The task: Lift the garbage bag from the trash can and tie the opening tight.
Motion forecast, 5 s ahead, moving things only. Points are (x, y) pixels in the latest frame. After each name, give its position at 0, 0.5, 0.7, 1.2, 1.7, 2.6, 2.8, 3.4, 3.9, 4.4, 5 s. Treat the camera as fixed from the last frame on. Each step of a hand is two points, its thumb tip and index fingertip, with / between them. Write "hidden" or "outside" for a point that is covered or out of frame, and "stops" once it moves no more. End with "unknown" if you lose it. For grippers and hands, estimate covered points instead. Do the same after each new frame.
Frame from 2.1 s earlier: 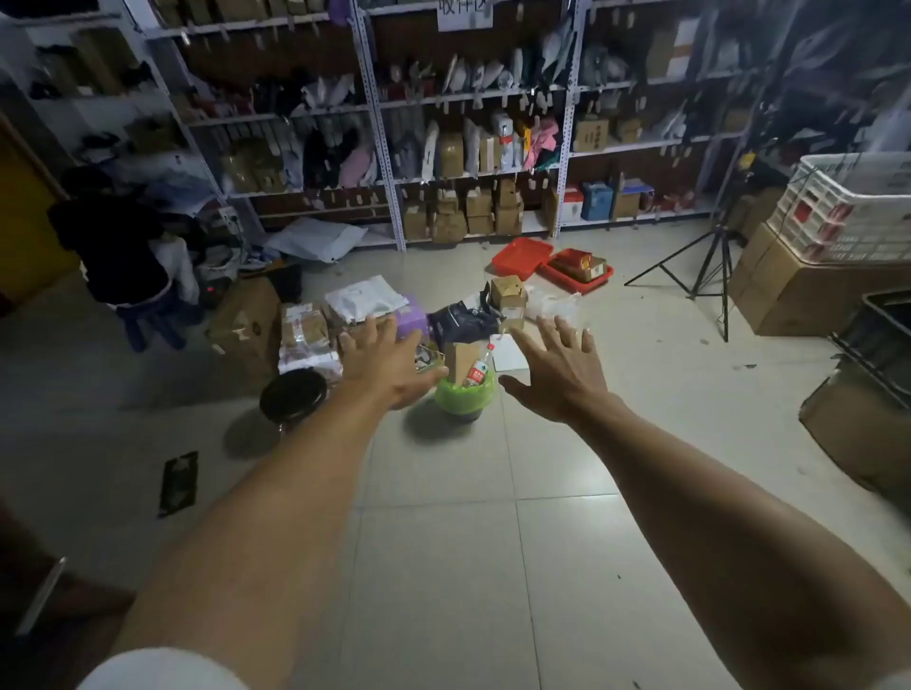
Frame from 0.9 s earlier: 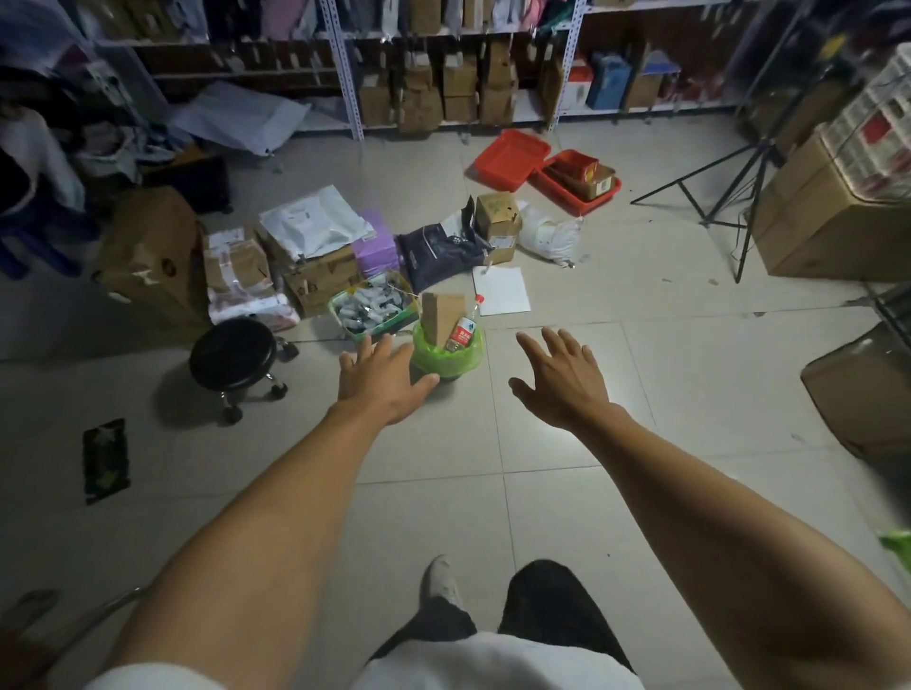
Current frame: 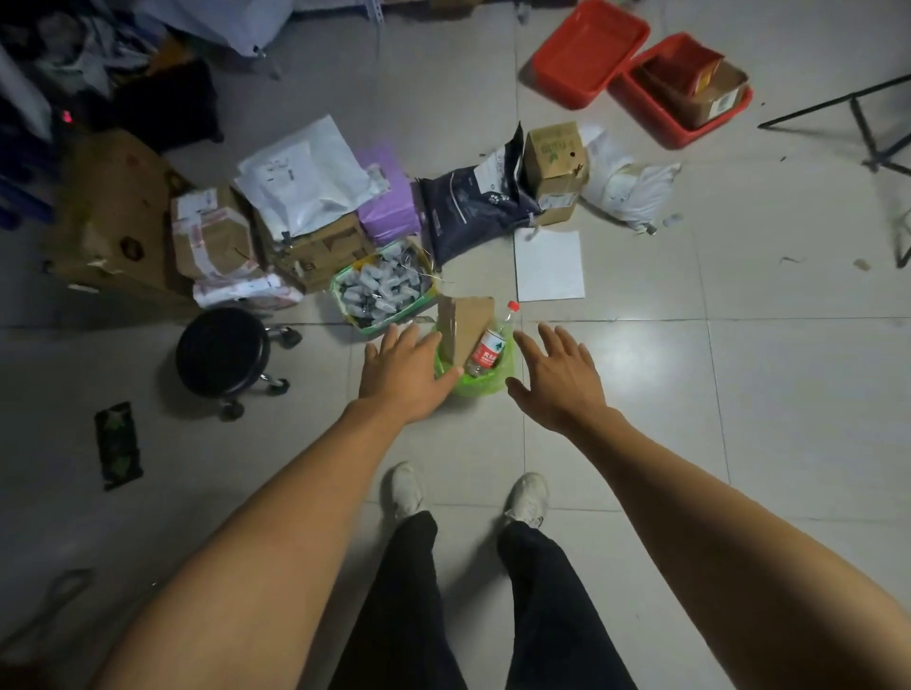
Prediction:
green drawstring garbage bag: (478, 371) (478, 371) (478, 371) (478, 371) (478, 371) (478, 371) (478, 371) (468, 362) stops
left hand: (458, 365)/(435, 329) (453, 345)/(439, 319) (455, 342)/(445, 315) (459, 350)/(449, 318) (461, 345)/(451, 315) (448, 351)/(448, 329) (439, 343)/(442, 330) (427, 347)/(433, 352) (427, 352)/(427, 357) (430, 358)/(436, 356) (423, 333)/(425, 337)
right hand: (506, 377)/(517, 325) (487, 343)/(496, 310) (476, 344)/(485, 317) (469, 349)/(475, 326) (471, 347)/(476, 323) (473, 358)/(483, 327) (497, 344)/(499, 324) (505, 348)/(505, 349) (508, 352)/(508, 353) (503, 352)/(502, 350) (510, 340)/(507, 339)

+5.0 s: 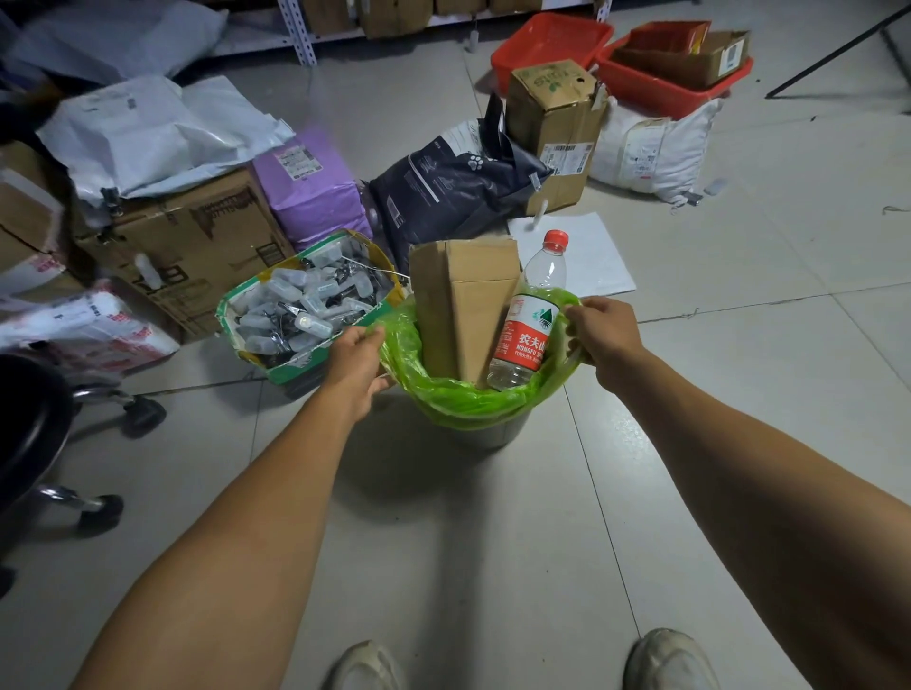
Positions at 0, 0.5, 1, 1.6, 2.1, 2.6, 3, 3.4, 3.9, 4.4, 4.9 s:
green drawstring garbage bag: (477, 376) (479, 380) (478, 358) (476, 347) (477, 341) (474, 336) (477, 332) (484, 331) stops
left hand: (382, 326)/(386, 334) (408, 341)/(404, 343) (412, 295)/(398, 263) (413, 254)/(394, 278) (387, 238)/(383, 234) (379, 231)/(390, 235) (390, 223)/(401, 233) (401, 215)/(419, 231) (441, 230)/(455, 247) (439, 227)/(454, 231) (440, 225)/(455, 230)
right hand: (571, 310)/(563, 312) (566, 322)/(556, 323) (574, 277)/(556, 267) (553, 254)/(552, 252) (551, 249)/(540, 258) (562, 239)/(561, 257) (574, 218)/(567, 225) (569, 240)/(554, 247) (536, 254)/(529, 275) (553, 228)/(550, 242) (546, 246)/(542, 246)

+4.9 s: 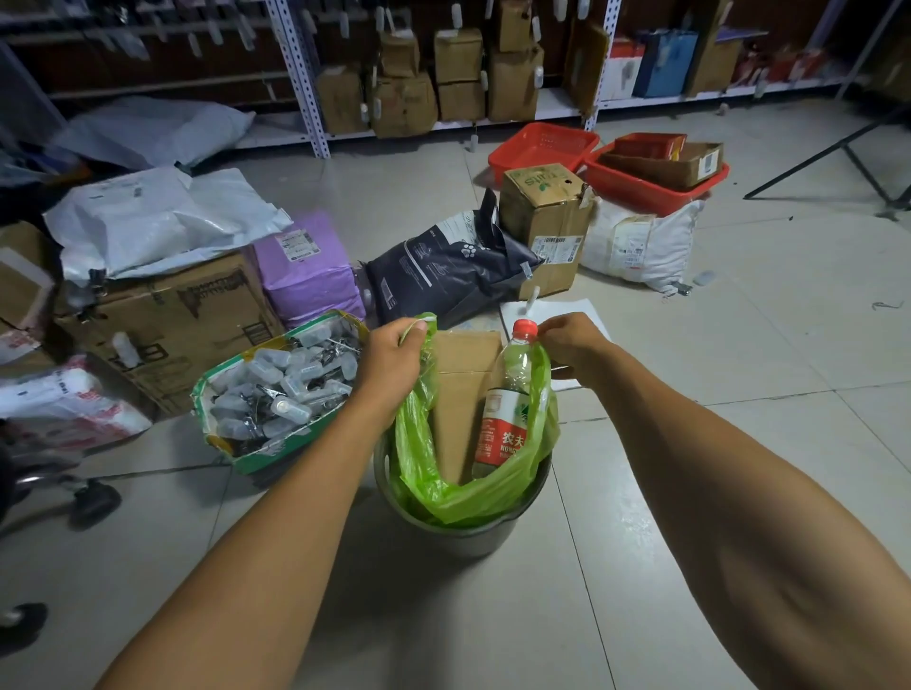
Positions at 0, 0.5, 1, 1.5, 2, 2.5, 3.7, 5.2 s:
green drawstring garbage bag: (471, 437) (469, 430) (481, 416) (488, 419) (490, 420) (488, 410) stops
left hand: (421, 321)/(437, 326) (419, 313)/(437, 316) (396, 308)/(414, 306) (415, 308)/(431, 303) (431, 315)/(446, 311) (420, 306)/(433, 302) (399, 303)/(400, 320) (418, 332)/(407, 341)
right hand: (532, 342)/(529, 341) (528, 302)/(524, 294) (554, 316)/(543, 324) (538, 343)/(542, 348) (534, 317)/(537, 315) (558, 297)/(556, 286) (568, 337)/(581, 307) (568, 355)/(572, 348)

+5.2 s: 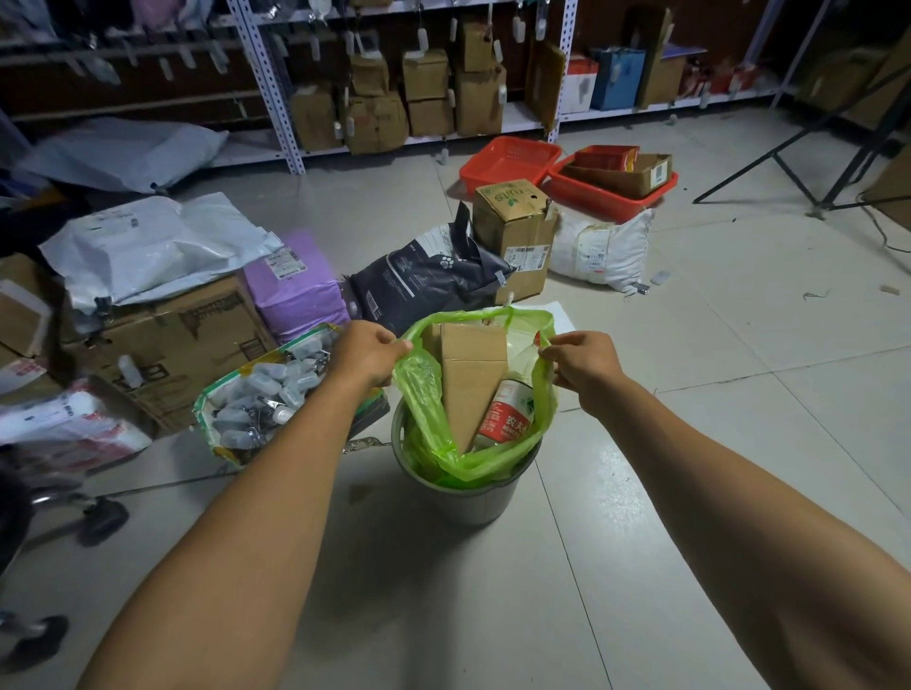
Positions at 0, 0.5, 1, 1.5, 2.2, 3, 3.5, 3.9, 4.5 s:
green drawstring garbage bag: (473, 400) (476, 399) (474, 400) (471, 401) (470, 399) (468, 400) (463, 405) (460, 416) (452, 417)
left hand: (411, 341)/(402, 349) (410, 325)/(404, 327) (419, 347)/(421, 361) (391, 333)/(398, 347) (402, 295)/(414, 302) (405, 280)/(410, 288) (415, 278)/(408, 235) (424, 271)/(417, 223) (472, 325)/(469, 307)
right hand: (539, 354)/(542, 348) (550, 364)/(550, 374) (554, 362)/(540, 355) (542, 347)/(536, 334) (543, 328)/(540, 312) (528, 291)/(531, 300) (505, 261)/(505, 249) (486, 263)/(480, 231) (454, 307)/(457, 290)

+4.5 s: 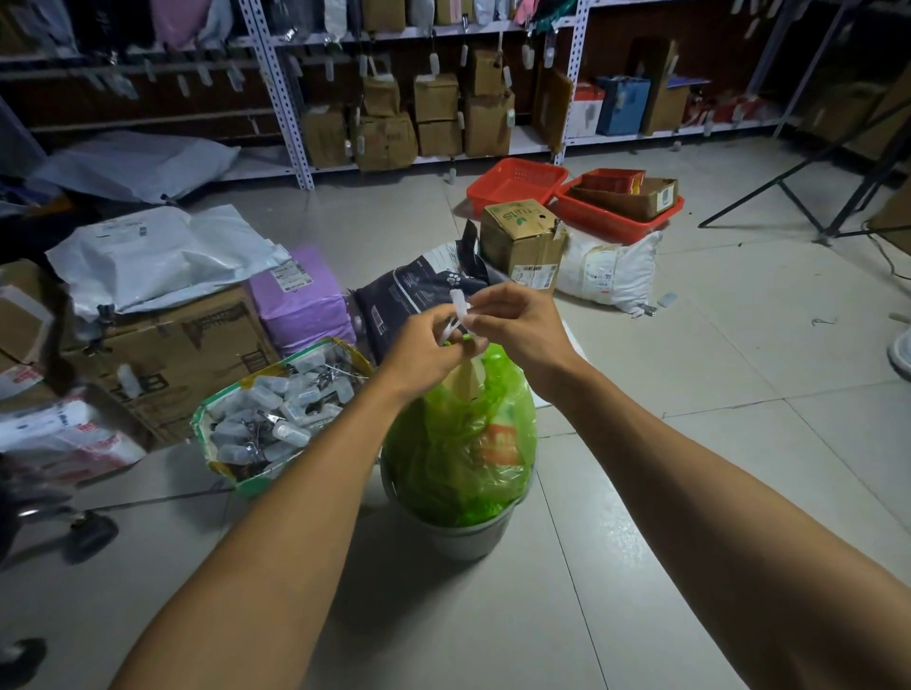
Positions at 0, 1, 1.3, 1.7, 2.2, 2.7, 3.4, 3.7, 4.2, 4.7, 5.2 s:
left hand: (483, 342)/(481, 324) (452, 330)/(463, 354) (433, 322)/(447, 327) (422, 323)/(439, 333) (437, 326)/(436, 330) (437, 334)/(440, 335) (425, 336)/(428, 339) (415, 319)/(426, 342) (377, 341)/(383, 356) (336, 364)/(354, 373) (332, 364)/(349, 370)
right hand: (466, 324)/(470, 307) (458, 339)/(457, 333) (482, 329)/(481, 330) (453, 355)/(455, 355) (444, 355)/(443, 355) (450, 346)/(462, 336) (452, 342)/(452, 333) (456, 336)/(456, 336) (506, 347)/(503, 355) (539, 355)/(529, 364) (544, 353)/(535, 362)

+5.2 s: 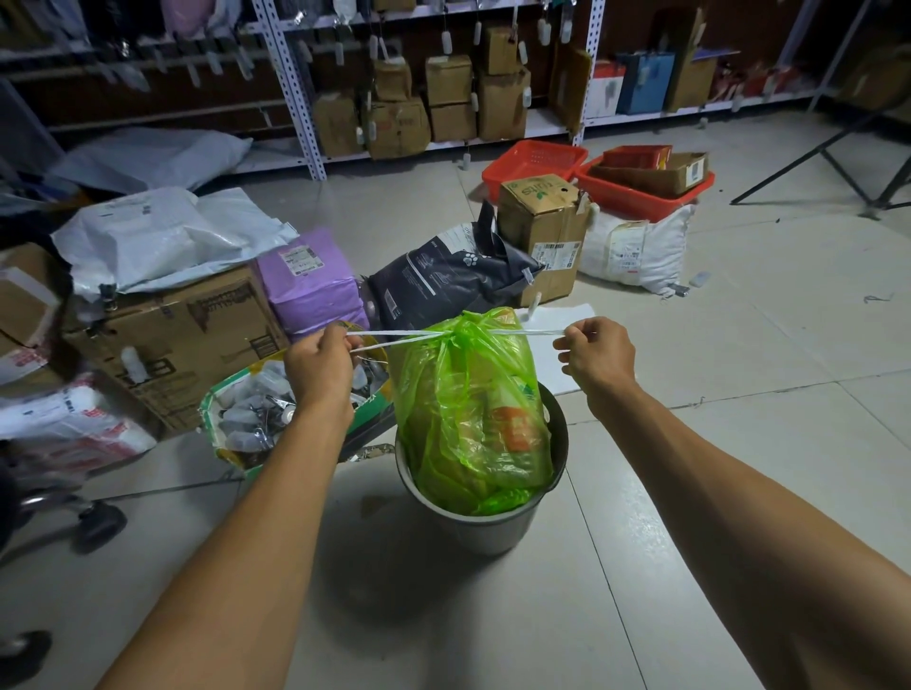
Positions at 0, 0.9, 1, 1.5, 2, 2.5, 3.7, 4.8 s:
green drawstring garbage bag: (471, 413) (474, 413) (475, 414) (475, 419) (475, 421) (475, 422) (481, 432) (480, 431)
left hand: (340, 337)/(358, 342) (423, 342)/(419, 327) (432, 331)/(427, 312) (445, 313)/(451, 322) (451, 309)/(461, 317) (448, 307)/(454, 337) (460, 314)/(467, 321) (462, 327)/(469, 320)
right hand: (574, 324)/(563, 334) (527, 322)/(524, 325) (518, 321)/(514, 322) (482, 305)/(480, 311) (462, 308)/(464, 308) (462, 311)/(463, 312) (464, 321)/(462, 316) (471, 322)/(491, 308)

